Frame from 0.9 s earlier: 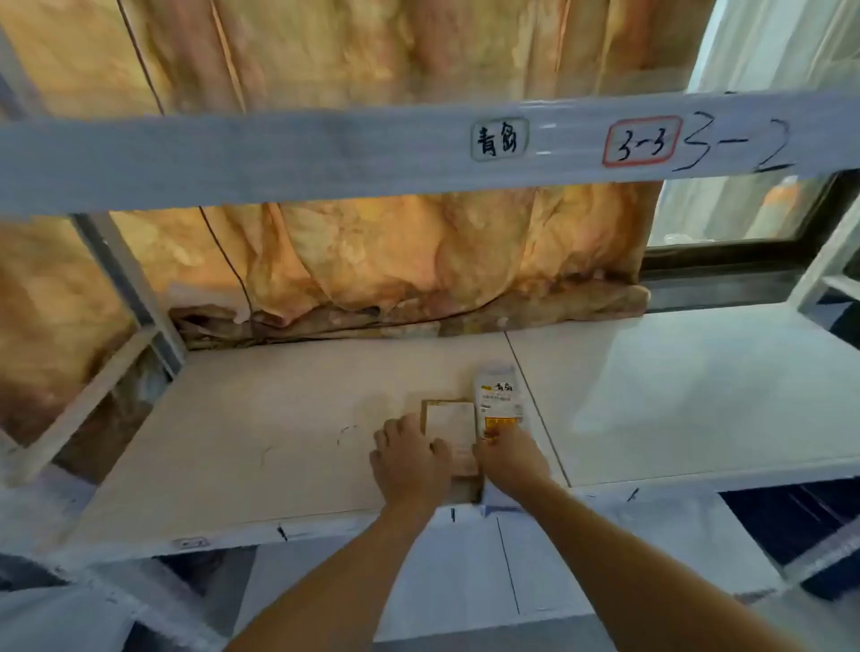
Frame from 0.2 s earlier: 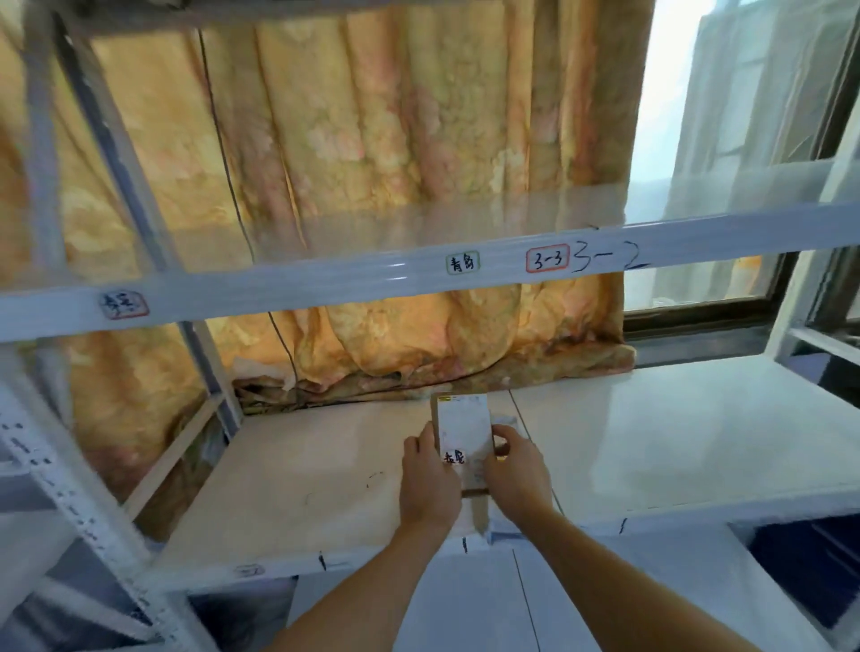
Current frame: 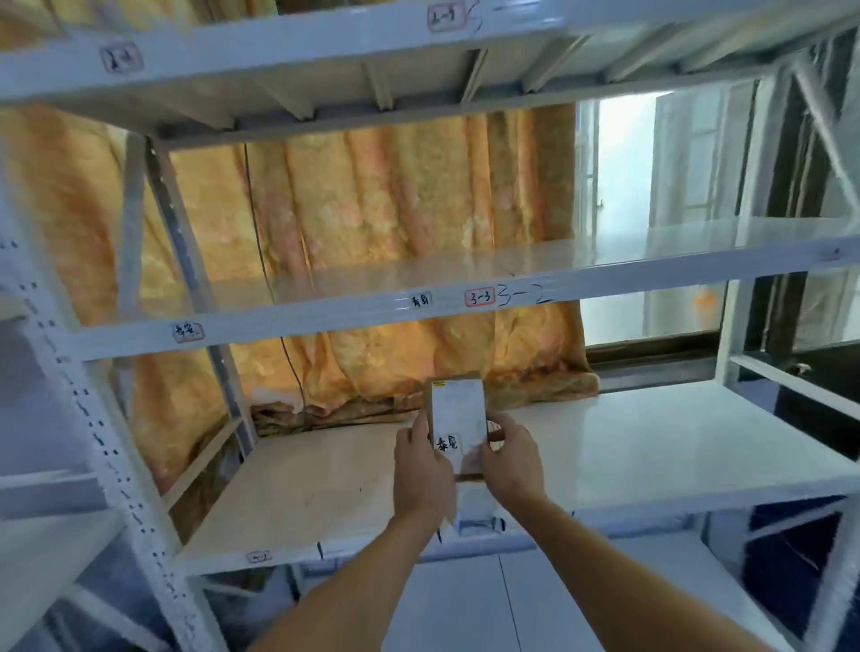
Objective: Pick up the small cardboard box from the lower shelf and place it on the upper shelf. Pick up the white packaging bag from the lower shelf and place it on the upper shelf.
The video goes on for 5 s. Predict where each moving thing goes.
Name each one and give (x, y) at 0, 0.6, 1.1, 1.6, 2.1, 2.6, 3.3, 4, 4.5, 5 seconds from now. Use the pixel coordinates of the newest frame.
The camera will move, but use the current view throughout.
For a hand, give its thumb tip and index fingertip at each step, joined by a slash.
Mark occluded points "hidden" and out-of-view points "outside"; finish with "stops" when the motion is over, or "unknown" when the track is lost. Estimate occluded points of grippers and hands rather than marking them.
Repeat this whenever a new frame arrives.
small cardboard box: (457, 428) (481, 372) (393, 339) (241, 243) (223, 295) (206, 291) stops
white packaging bag with yellow label: (477, 500) (477, 500) (477, 500) (477, 500) (477, 500) (477, 500) (477, 500) (471, 471) (543, 430) (587, 336)
left hand: (431, 447)/(427, 404) (461, 417)/(445, 347) (367, 397)/(345, 346) (191, 294)/(180, 257) (163, 286)/(173, 281) (278, 320)/(276, 302) (456, 466)/(455, 469) (471, 471)/(464, 461) (559, 448)/(526, 437) (592, 372)/(573, 329)
right hand: (483, 440)/(481, 416) (539, 413)/(540, 370) (427, 380)/(436, 330) (237, 306)/(219, 267) (172, 300)/(193, 280) (331, 313)/(337, 293) (507, 481)/(515, 475) (480, 478)/(488, 476) (558, 448)/(574, 433) (621, 366)/(634, 339)

